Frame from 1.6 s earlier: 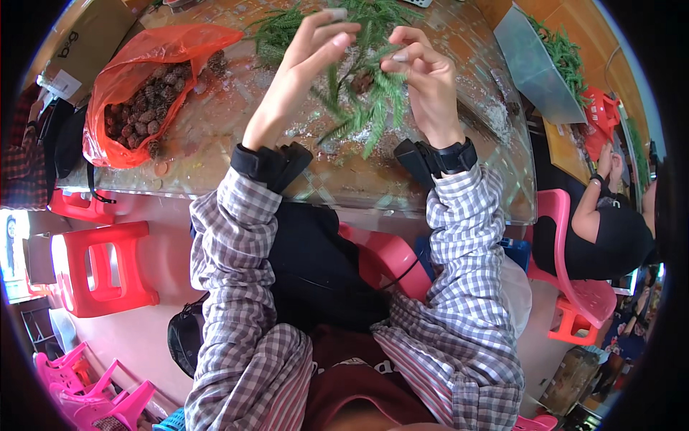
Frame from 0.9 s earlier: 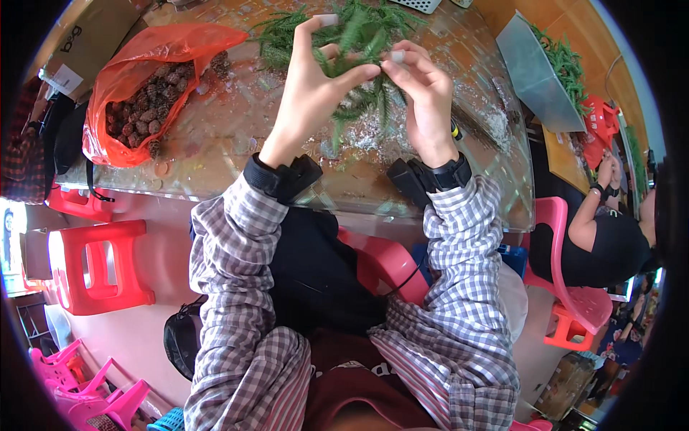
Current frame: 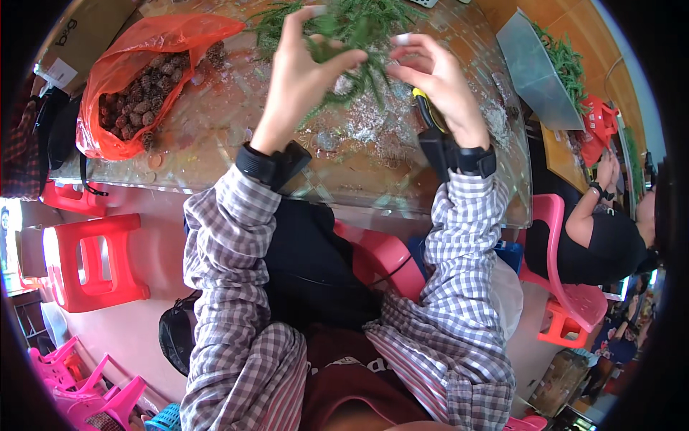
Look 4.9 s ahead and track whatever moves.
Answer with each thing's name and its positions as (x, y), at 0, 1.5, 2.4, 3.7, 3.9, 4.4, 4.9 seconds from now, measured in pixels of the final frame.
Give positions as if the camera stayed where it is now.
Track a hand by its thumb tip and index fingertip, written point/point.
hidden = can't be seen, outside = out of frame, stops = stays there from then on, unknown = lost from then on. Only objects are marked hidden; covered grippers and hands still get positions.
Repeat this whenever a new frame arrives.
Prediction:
small green pine sprig wreath with pine cone: (350, 56) (303, 74) (314, 64) (232, 61) (305, 54) (311, 99) (307, 51)
yellow and black needle-nose pliers: (422, 100) (390, 74) (386, 72) (384, 76) (381, 75) (388, 93) (376, 75)
left hand: (358, 56)/(328, 16) (298, 47)/(287, 27) (313, 21)/outside (329, 56)/outside (331, 40)/outside (332, 65)/(332, 10) (323, 47)/outside
right hand: (395, 67)/(400, 67) (400, 99)/(405, 80) (388, 98)/(390, 81) (390, 107)/(397, 93) (391, 105)/(399, 91) (395, 114)/(400, 101) (381, 103)/(392, 91)

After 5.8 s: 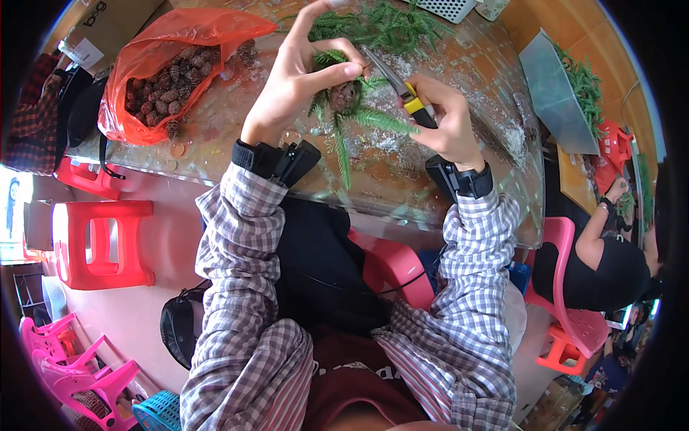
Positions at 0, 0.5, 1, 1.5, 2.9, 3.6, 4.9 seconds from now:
small green pine sprig wreath with pine cone: (343, 95) (347, 73) (344, 78) (345, 75) (341, 78) (347, 71) (371, 68)
yellow and black needle-nose pliers: (412, 103) (409, 93) (412, 102) (410, 95) (426, 94) (459, 88) (487, 115)
left hand: (370, 61)/outside (366, 58)/outside (381, 67)/(371, 0) (362, 53)/outside (347, 61)/(336, 17) (350, 47)/(333, 27) (391, 62)/(376, 10)
right hand: (412, 125)/(417, 111) (414, 117)/(419, 103) (414, 127)/(409, 110) (418, 120)/(420, 102) (428, 115)/(435, 98) (477, 103)/(468, 85) (488, 135)/(487, 111)

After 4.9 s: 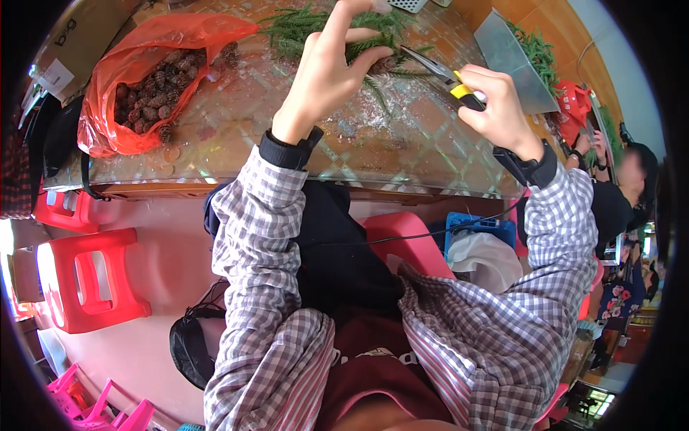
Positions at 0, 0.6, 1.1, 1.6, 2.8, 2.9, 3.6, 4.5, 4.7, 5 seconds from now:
yellow and black needle-nose pliers: (459, 88) outside (425, 85) (430, 120) stops
left hand: (387, 51)/(380, 10) (334, 59)/(290, 23) (301, 56)/(282, 45) (192, 75)/(177, 75) (190, 81)/(173, 86) (190, 82)/(172, 87) (192, 80)/(178, 88) (193, 77)/(179, 86) (191, 80)/(177, 88) (194, 88)/(180, 88)
right hand: (464, 104)/(460, 84) outside (432, 101)/(446, 95) (433, 131)/(447, 128) (404, 74)/(403, 68) (404, 73)/(404, 67) (405, 73)/(404, 69) (406, 76)/(405, 71) (405, 76)/(402, 71) (409, 68)/(406, 60)

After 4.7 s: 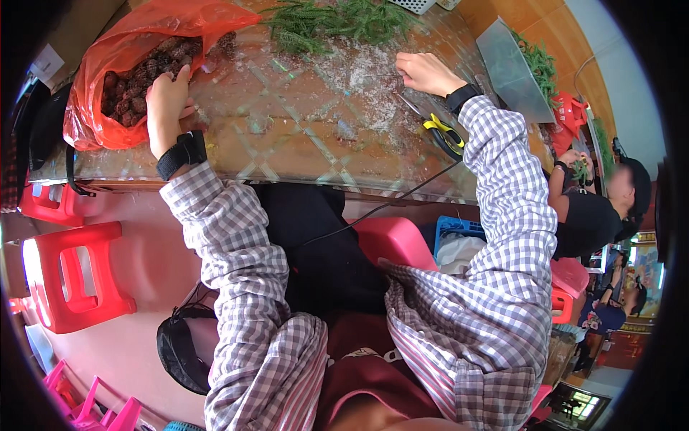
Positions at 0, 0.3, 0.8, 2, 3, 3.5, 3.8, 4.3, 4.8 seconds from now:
left hand: (188, 66)/(172, 75) (190, 75)/(175, 74) (189, 88)/(179, 83) (369, 137)/(372, 119) (201, 93)/(198, 74) (237, 81)/(241, 46) (335, 110)/(354, 90) (343, 51)/(341, 31) (350, 58)/(343, 33)
right hand: (408, 76)/(406, 71) (414, 69)/(411, 60) (398, 66)/(390, 57) (404, 61)/(401, 61) (401, 52)/(400, 57) (400, 55)/(398, 62) (400, 53)/(396, 60) (394, 62)/(390, 60) (399, 70)/(395, 67)

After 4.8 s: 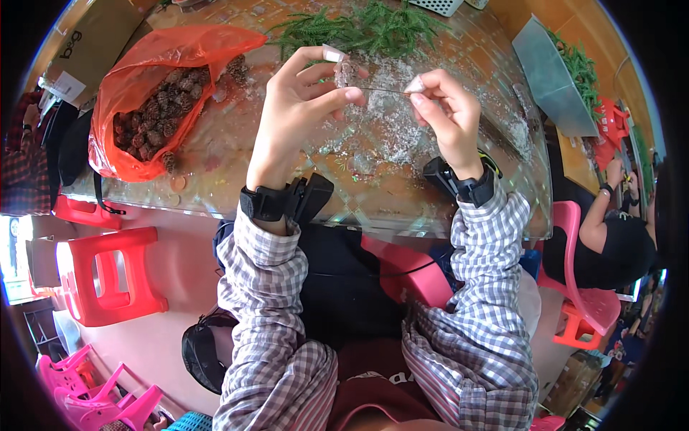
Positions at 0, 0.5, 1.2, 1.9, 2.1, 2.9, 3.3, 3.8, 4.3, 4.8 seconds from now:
small brown pine cone: (346, 73) (339, 63) (342, 72) (348, 85) (365, 93) (382, 96) (392, 93) (379, 99) (382, 90) (381, 83)
thin brown wire: (396, 93) (429, 83) (401, 84) (386, 92) (379, 99) hidden hidden hidden (397, 98) (401, 90)
left hand: (353, 88)/(343, 58) (337, 70)/(339, 54) (336, 72)/(346, 63) (353, 89)/(349, 69) (367, 104)/(361, 83) (378, 115)/(368, 89) (383, 108)/(382, 80) (381, 114)/(383, 94) (377, 94)/(372, 73) (373, 92)/(363, 75)
right hand: (414, 96)/(410, 92) (441, 83)/(434, 82) (414, 89)/(412, 84) (400, 99)/(400, 91) (388, 106)/(390, 99) (399, 109)/(399, 107) (407, 112)/(408, 107) (411, 105)/(414, 100) (402, 104)/(409, 98) (409, 103)/(418, 101)

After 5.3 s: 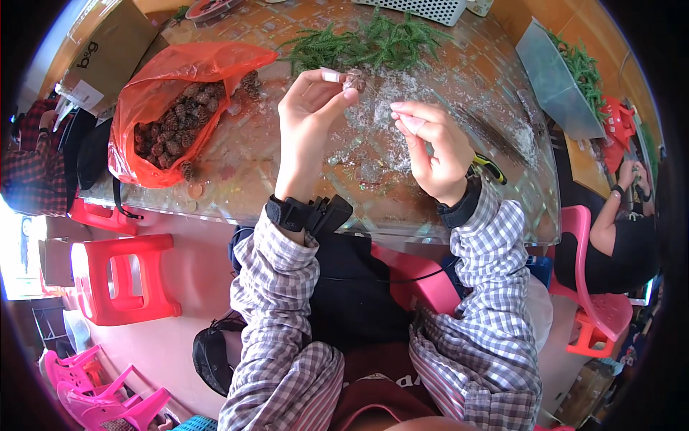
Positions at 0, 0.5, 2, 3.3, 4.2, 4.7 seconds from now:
small brown pine cone: (354, 82) (340, 76) (380, 105) (371, 125) (388, 109) (383, 118)
thin brown wire: hidden hidden (382, 102) (385, 112) (391, 98) (398, 101)
left hand: (352, 92)/(340, 80) (332, 84)/(332, 65) (359, 101)/(373, 88) (351, 100)/(377, 106) (372, 102)/(388, 92) (380, 108)/(389, 106)
right hand: (403, 121)/(409, 117) (409, 120)/(415, 117) (404, 108)/(411, 105) (399, 109)/(399, 102) (422, 88)/(415, 85) (407, 96)/(408, 96)

